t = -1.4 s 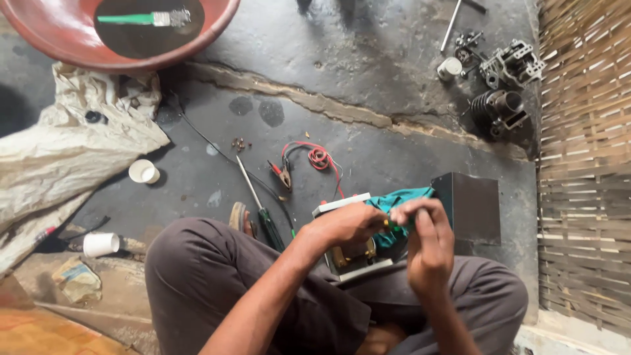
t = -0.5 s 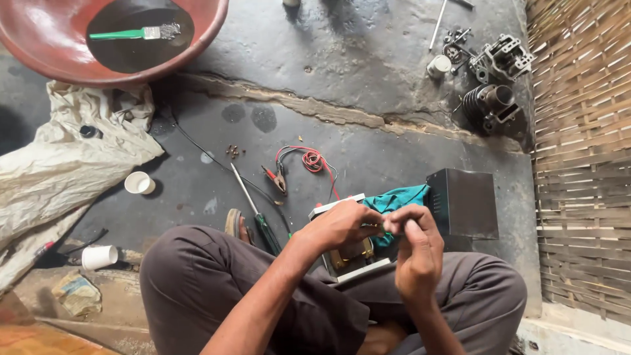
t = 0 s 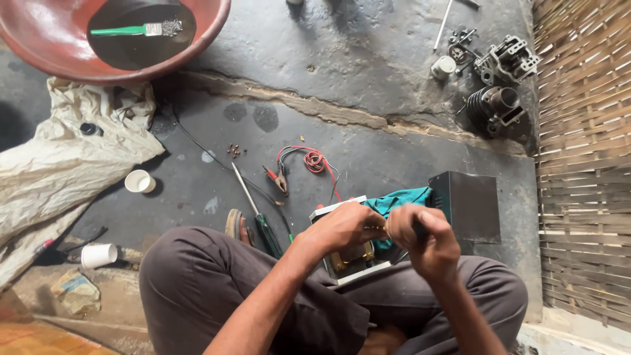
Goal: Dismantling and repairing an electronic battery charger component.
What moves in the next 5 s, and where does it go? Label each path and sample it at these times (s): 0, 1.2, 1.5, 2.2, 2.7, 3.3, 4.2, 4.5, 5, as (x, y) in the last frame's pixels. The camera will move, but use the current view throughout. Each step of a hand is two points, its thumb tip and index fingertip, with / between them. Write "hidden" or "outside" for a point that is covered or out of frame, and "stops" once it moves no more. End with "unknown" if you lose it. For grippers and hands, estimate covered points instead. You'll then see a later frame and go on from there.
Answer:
right hand: (427, 216)/(416, 240) (437, 208)/(427, 239) (424, 218)/(407, 221) (442, 207)/(414, 229) (429, 210)/(409, 224) (423, 205)/(404, 214) (415, 197)/(412, 223) (427, 211)/(411, 222) (414, 204)/(403, 226)

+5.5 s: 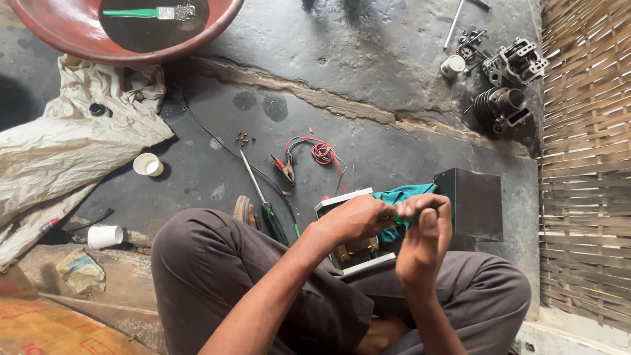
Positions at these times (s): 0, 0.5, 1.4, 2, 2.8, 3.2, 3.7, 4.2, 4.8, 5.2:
screwdriver with green handle and yellow shaft: (400, 218) (403, 216) (405, 217) (418, 224) (452, 217) (459, 218) (461, 217) stops
left hand: (393, 227)/(391, 220) (391, 225)/(388, 222) (383, 224)/(380, 216) (368, 217)/(366, 217) (376, 215)/(372, 198) (375, 219)/(372, 202) stops
right hand: (437, 209)/(418, 211) (446, 219)/(417, 205) (406, 219)/(411, 202) (405, 224)/(403, 215) (453, 209)/(454, 206) (465, 209)/(467, 206) (471, 209)/(472, 205) (472, 209)/(474, 204) (478, 209)/(480, 204) (478, 209)/(481, 205)

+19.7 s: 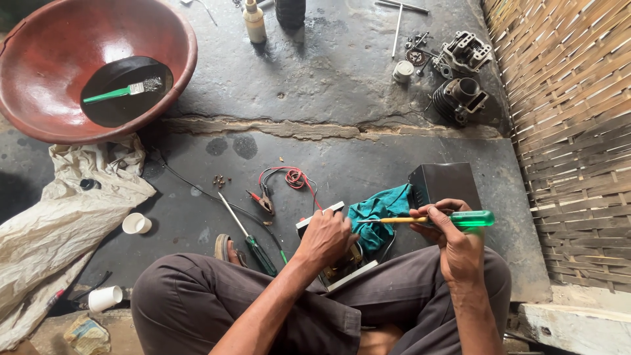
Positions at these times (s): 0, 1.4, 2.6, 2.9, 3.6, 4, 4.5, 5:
screwdriver with green handle and yellow shaft: (426, 220) (436, 215) (433, 219) (434, 217) (432, 218) (429, 216) (425, 216) (387, 182)
open battery charger with white end panels: (336, 247) (334, 247) (334, 247) (334, 247) (334, 247) (334, 245) (311, 234) (301, 236)
left hand: (356, 237)/(339, 232) (347, 221)/(345, 218) (232, 182)/(230, 175) (228, 174)/(225, 169) (333, 220)/(334, 206) (331, 213)/(329, 210) (299, 221)/(311, 203) (306, 232)/(319, 215)
right hand: (435, 209)/(435, 204) (448, 205)/(451, 199) (446, 207)/(447, 202) (446, 207)/(449, 201) (444, 208)/(446, 202) (442, 207)/(443, 201) (439, 206)/(440, 200) (373, 183)/(374, 180)

